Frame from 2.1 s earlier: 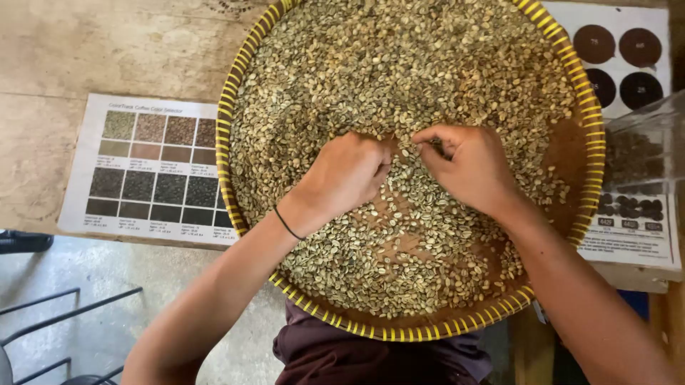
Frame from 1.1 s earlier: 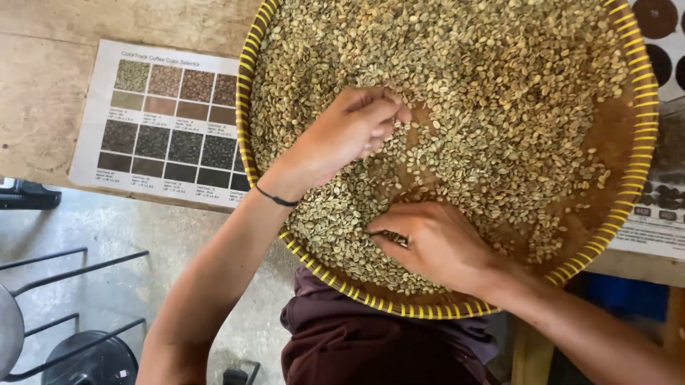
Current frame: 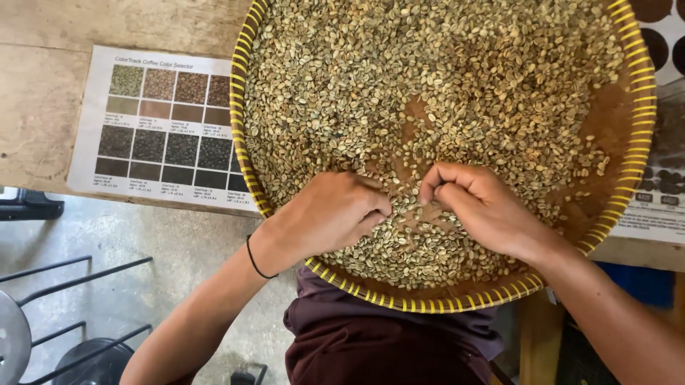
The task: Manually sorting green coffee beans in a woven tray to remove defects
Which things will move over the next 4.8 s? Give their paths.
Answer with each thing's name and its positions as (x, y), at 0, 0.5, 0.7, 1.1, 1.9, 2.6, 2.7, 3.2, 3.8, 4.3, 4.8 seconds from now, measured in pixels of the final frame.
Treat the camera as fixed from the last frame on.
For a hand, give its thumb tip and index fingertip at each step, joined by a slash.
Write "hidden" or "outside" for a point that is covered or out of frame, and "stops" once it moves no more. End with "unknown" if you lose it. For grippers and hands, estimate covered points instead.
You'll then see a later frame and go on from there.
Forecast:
handful of dark defective coffee beans: hidden hidden hidden (333, 109) (351, 114) hidden hidden hidden hidden hidden hidden
left hand: (381, 216)/(386, 216) (377, 201)/(382, 197) (356, 128)/(365, 133) (342, 88)/(348, 78) (358, 85)/(384, 90) (336, 51)/(343, 92) (341, 60)/(347, 108) (326, 55)/(353, 93) (299, 14)/(320, 63) (321, 44)/(337, 79) (370, 122)/(358, 126)
right hand: (442, 190)/(421, 201) (426, 224)/(422, 219) (421, 218)/(418, 210) (382, 194)/(372, 191) (401, 136)/(387, 137) (356, 161)/(347, 154) (353, 165)/(344, 155) (374, 121)/(368, 118) (301, 217)/(281, 168) (412, 129)/(418, 73) (498, 165)/(461, 134)

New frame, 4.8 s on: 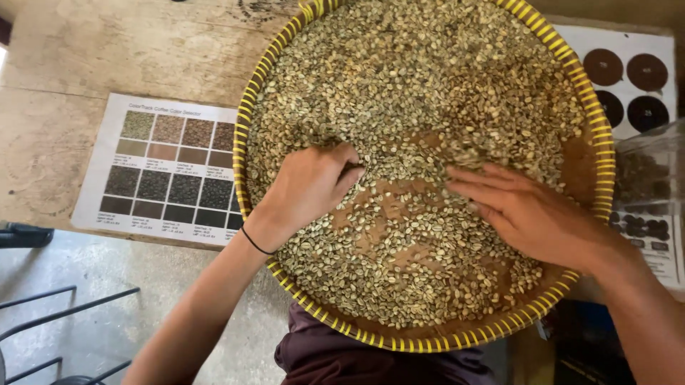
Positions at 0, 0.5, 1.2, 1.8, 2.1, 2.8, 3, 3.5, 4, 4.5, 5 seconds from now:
left hand: (363, 171)/(352, 174) (411, 149)/(412, 162) (416, 121)/(431, 121) (433, 152)/(438, 151) (431, 148)/(433, 148) (427, 162)/(431, 162) (425, 163)/(427, 162) (425, 162)/(427, 161) (423, 111)/(426, 132) (443, 103)/(461, 145) (420, 98)/(416, 130)
right hand: (480, 212)/(445, 182) (429, 214)/(431, 151) (406, 222)/(390, 207) (472, 175)/(467, 173) (468, 185)/(464, 180) (476, 177)/(474, 168) (475, 168)/(477, 165) (455, 162)/(450, 160) (469, 182)/(452, 166) (458, 150)/(449, 152) (483, 164)/(475, 163)

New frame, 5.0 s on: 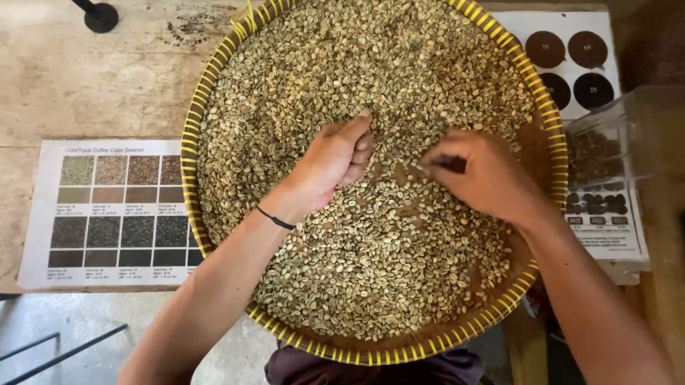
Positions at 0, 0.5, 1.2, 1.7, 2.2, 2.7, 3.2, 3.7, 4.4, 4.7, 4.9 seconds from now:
left hand: (361, 112)/(361, 146) (395, 123)/(415, 165) (377, 141)/(387, 162) (378, 141)/(387, 159) (378, 144)/(388, 162) (345, 111)/(358, 144) (345, 96)/(356, 127) (361, 112)/(370, 110) (365, 119)/(368, 110) (367, 117)/(365, 113) (365, 125)/(360, 118)
right hand: (434, 170)/(427, 170) (413, 168)/(409, 171) (406, 183)/(412, 175) (407, 183)/(407, 179) (408, 179)/(410, 174) (401, 123)/(394, 112) (378, 128)/(375, 117) (414, 97)/(403, 94) (401, 100)/(402, 99) (424, 87)/(414, 81) (402, 106)/(389, 103)

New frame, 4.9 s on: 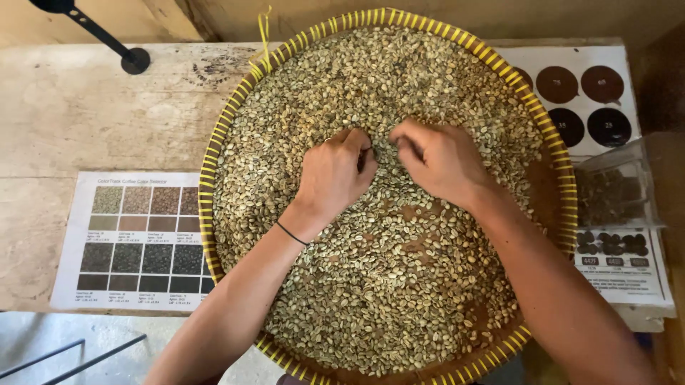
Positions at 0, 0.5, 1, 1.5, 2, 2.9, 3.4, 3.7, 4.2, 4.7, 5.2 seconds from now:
handful of dark defective coffee beans: hidden hidden (344, 160) hidden hidden hidden (360, 180) hidden hidden hidden hidden
left hand: (370, 161)/(366, 155) (340, 122)/(352, 140) (350, 144)/(360, 142) (374, 134)/(378, 146) (358, 185)/(364, 181) (353, 144)/(358, 169) (375, 156)/(384, 163) (371, 163)/(381, 169) (370, 163)/(382, 170) (376, 180)/(385, 178) (376, 181)/(388, 178)
right hand: (405, 146)/(393, 143) (387, 162)/(379, 153) (400, 163)/(390, 165) (410, 158)/(393, 156) (419, 155)/(409, 163) (405, 174)/(403, 174) (414, 151)/(411, 162) (421, 177)/(415, 175) (413, 171)/(407, 170) (404, 178)/(399, 172) (426, 155)/(417, 159)

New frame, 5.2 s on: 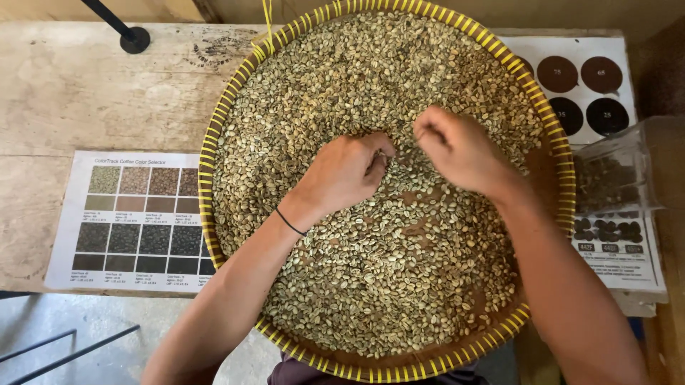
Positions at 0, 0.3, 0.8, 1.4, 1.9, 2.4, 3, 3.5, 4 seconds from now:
left hand: (379, 162)/(390, 159) (380, 165)/(391, 162) (383, 162)/(386, 159) (392, 189)/(396, 186) (389, 183)/(387, 179) (407, 188)/(412, 181) (404, 187)/(402, 186) (377, 134)/(381, 152) (388, 151)/(399, 155)
right hand: (428, 137)/(419, 141) (428, 144)/(423, 148) (412, 151)/(405, 154) (437, 136)/(427, 134) (437, 178)/(434, 168) (433, 158)/(430, 156) (433, 189)/(430, 179) (443, 150)/(434, 144) (424, 172)/(419, 164)

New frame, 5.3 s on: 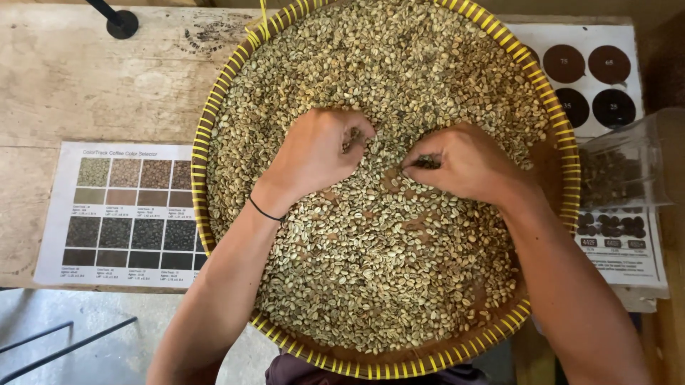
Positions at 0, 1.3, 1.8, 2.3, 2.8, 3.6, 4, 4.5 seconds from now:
left hand: (361, 141)/(372, 140) (377, 184)/(378, 174) (361, 181)/(363, 186) (355, 187)/(360, 194) (363, 169)/(366, 170) (365, 174)/(370, 178) (371, 178)/(370, 183) (338, 100)/(351, 109)
right hand: (408, 172)/(407, 165) (408, 169)/(405, 164) (410, 179)/(407, 173) (406, 185)/(403, 167) (416, 154)/(415, 159) (445, 120)/(427, 120) (444, 122)/(437, 109) (418, 133)/(415, 124)

